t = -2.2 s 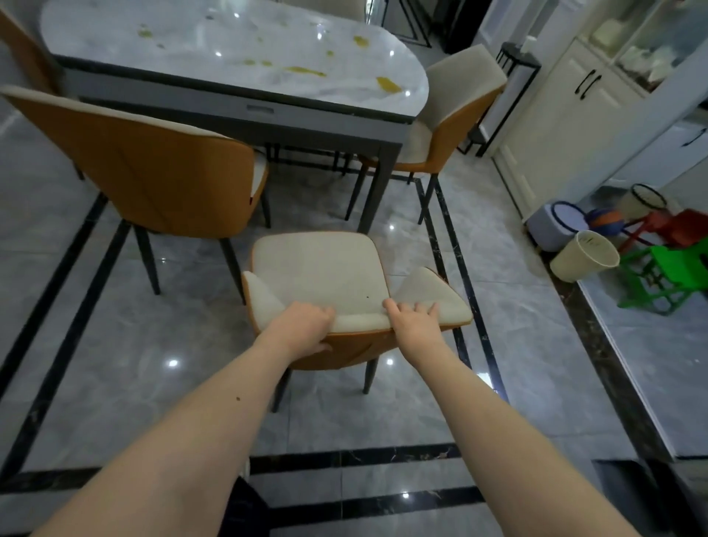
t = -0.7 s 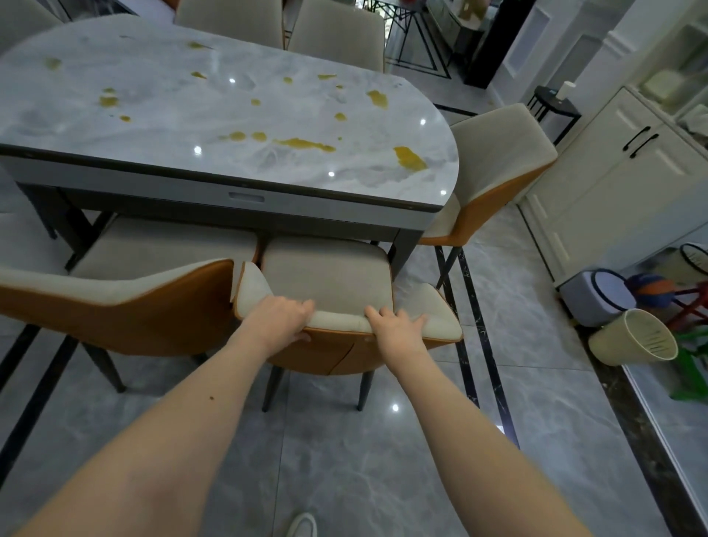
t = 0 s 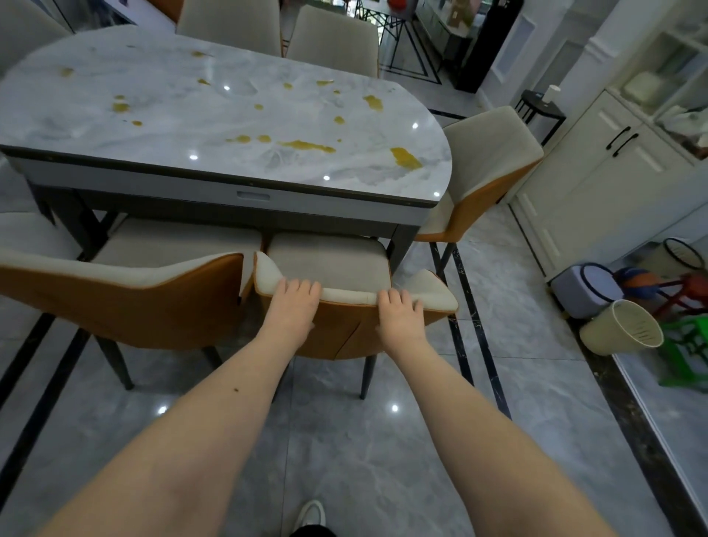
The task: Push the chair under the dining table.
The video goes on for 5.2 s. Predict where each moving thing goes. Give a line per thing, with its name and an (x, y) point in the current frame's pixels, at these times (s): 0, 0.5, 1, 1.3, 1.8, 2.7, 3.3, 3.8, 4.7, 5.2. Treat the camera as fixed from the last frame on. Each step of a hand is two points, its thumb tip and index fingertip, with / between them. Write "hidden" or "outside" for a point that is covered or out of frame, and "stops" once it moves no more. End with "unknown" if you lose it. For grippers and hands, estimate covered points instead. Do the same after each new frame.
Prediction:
orange and beige dining chair: (343, 304) (331, 300) (598, 103) stops
orange and beige dining chair: (476, 175) (476, 175) (476, 175) (476, 175) (476, 175) (489, 166) (468, 166) (459, 177) stops
left hand: (315, 317)/(317, 287) (391, 331)/(394, 297) (554, 326)/(553, 297) (585, 293)/(581, 266) (580, 218)/(570, 206) (569, 141)/(561, 134) (538, 148)/(508, 145) (535, 149)/(509, 146) (531, 149)/(523, 143) (530, 149)/(522, 149)
right hand: (382, 324)/(380, 290) (441, 350)/(444, 321) (585, 343)/(590, 318) (625, 315)/(627, 294) (619, 229)/(621, 211) (598, 148)/(591, 133) (535, 124)/(521, 113) (515, 134)/(504, 133) (519, 125)/(511, 125) (515, 127)/(508, 127)

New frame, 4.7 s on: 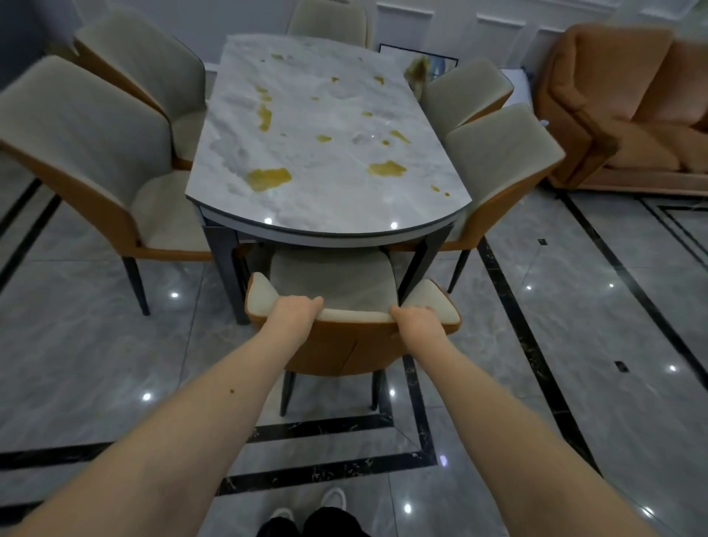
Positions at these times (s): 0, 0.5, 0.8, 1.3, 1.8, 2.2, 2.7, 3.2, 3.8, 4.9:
left hand: (306, 327)/(312, 308) (302, 324)/(304, 312) (306, 326)/(306, 313) (310, 320)/(311, 310) (296, 309)/(299, 297) (308, 307)/(310, 293) (296, 305)/(300, 291) (296, 306)/(299, 292) (294, 309)/(299, 292) (307, 319)/(309, 294)
right hand: (398, 330)/(393, 315) (397, 329)/(390, 313) (399, 327)/(392, 311) (404, 328)/(393, 308) (392, 318)/(381, 304) (401, 311)/(391, 298) (390, 311)/(385, 300) (395, 317)/(385, 301) (391, 313)/(386, 303) (390, 318)/(384, 296)

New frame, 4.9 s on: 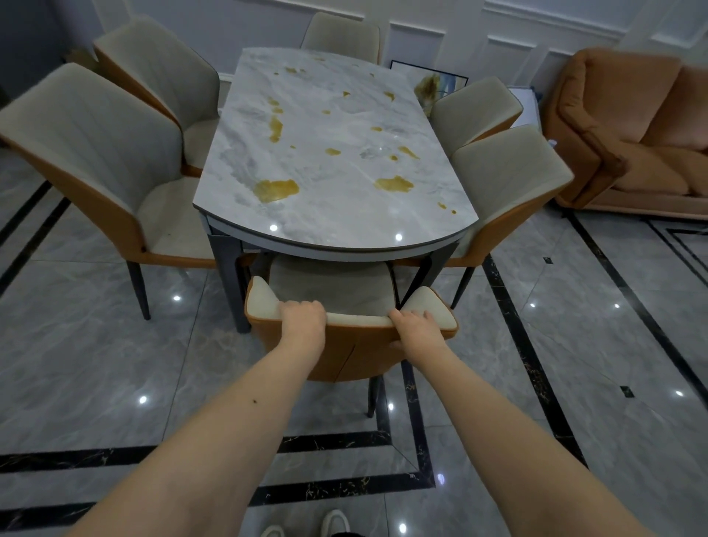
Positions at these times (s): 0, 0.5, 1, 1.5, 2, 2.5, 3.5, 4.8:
orange and beige dining chair: (346, 320) (342, 340) stops
orange and beige dining chair: (504, 192) (504, 192) (504, 192) (504, 192) (504, 192) (508, 187) (487, 195) (482, 200)
left hand: (308, 335)/(311, 310) (464, 317)/(461, 304) (566, 296)/(559, 287) (597, 227)/(593, 227) (599, 170)/(592, 169) (572, 162)/(554, 160) (550, 172)/(539, 171) (556, 173)/(548, 169)
right hand: (392, 338)/(388, 315) (500, 334)/(498, 309) (615, 315)/(609, 290) (648, 240)/(641, 227) (635, 193)/(626, 180) (585, 154)/(573, 144) (548, 154)/(538, 151) (537, 143)/(529, 143)

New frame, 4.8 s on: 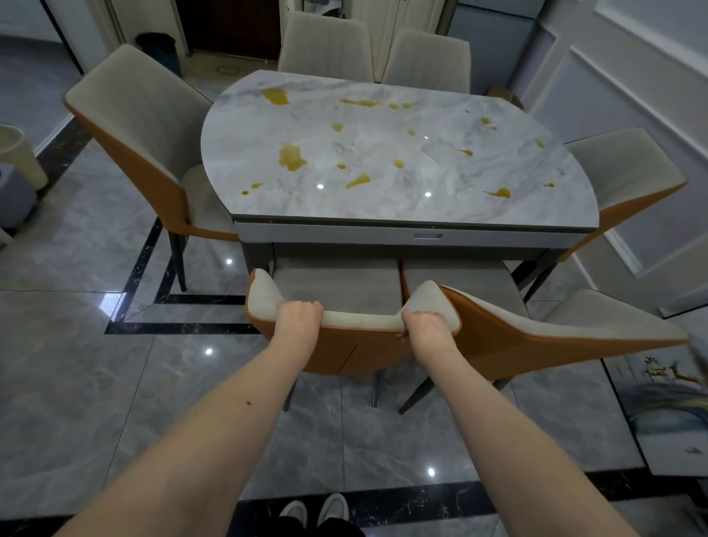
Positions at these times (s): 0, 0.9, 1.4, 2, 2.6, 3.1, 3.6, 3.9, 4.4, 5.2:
orange and beige dining chair: (348, 321) (349, 322) (348, 321) (320, 325) stops
orange and beige dining chair: (525, 332) (525, 332) (525, 332) (502, 329) (510, 329) (504, 328) (503, 328) (501, 329) (508, 325) (515, 302)
left hand: (305, 326)/(310, 308) (302, 331)/(310, 312) (306, 337)/(309, 314) (482, 343)/(482, 317) (534, 346)/(535, 317) (529, 340)/(530, 314) (528, 339)/(531, 315) (530, 339)/(532, 315) (556, 340)/(550, 314) outside
right hand: (410, 332)/(404, 316) (408, 337)/(404, 322) (410, 342)/(404, 312) (539, 353)/(534, 319) (603, 351)/(587, 323) (591, 338)/(580, 323) (590, 337)/(577, 321) (591, 338)/(579, 321) (616, 345)/(606, 319) outside

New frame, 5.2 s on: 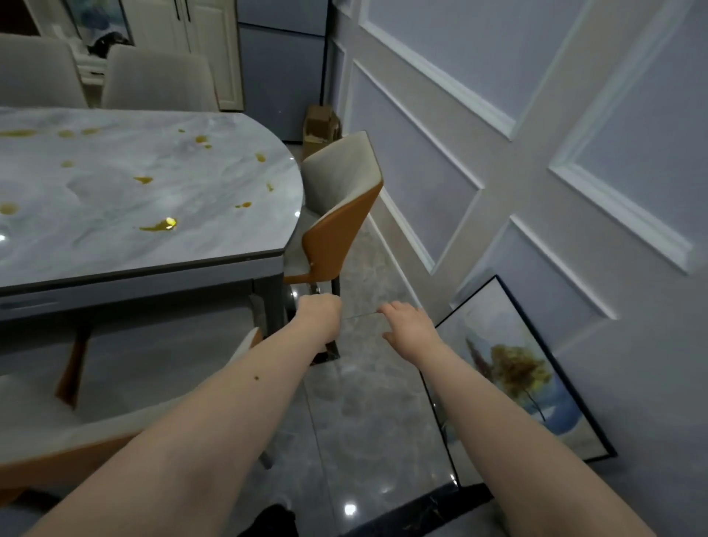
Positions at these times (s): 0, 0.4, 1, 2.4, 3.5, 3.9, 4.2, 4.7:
orange and beige dining chair: (332, 210) (332, 210) (341, 189) (338, 195) (343, 184) (344, 179) stops
left hand: (332, 323)/(330, 314) (361, 237)/(360, 235) (392, 172)/(379, 168) (375, 172)/(363, 176) (377, 171)/(364, 179) (376, 168)/(363, 176) stops
right hand: (383, 329)/(377, 303) (401, 246)/(394, 229) (412, 177)/(405, 164) (370, 162)/(354, 164) (370, 153)/(362, 157) stops

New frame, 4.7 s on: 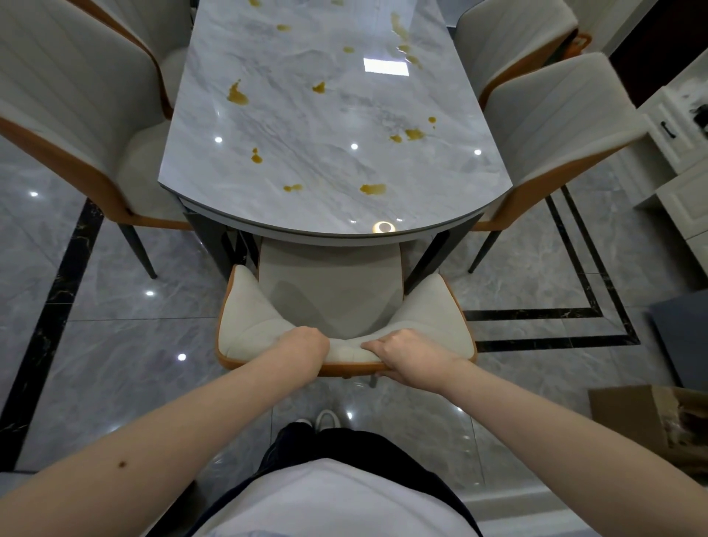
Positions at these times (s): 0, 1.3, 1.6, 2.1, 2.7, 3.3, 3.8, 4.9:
orange and beige dining chair: (341, 327) (344, 328) (333, 324) (382, 308) stops
orange and beige dining chair: (553, 133) (553, 133) (553, 133) (553, 133) (553, 133) (553, 133) (559, 123) (540, 139)
left hand: (311, 373)/(312, 344) (321, 388)/(321, 353) (402, 355)/(398, 325) (578, 313)/(567, 288) (686, 211)/(668, 195) (664, 111)/(637, 100) (649, 101)/(620, 104) (620, 121)/(609, 131)
right hand: (377, 368)/(365, 347) (378, 376)/(369, 344) (422, 360)/(412, 325) (624, 299)/(605, 273) outside/(696, 189) (680, 101)/(665, 87) (639, 87)/(622, 82) (602, 79)/(593, 82)

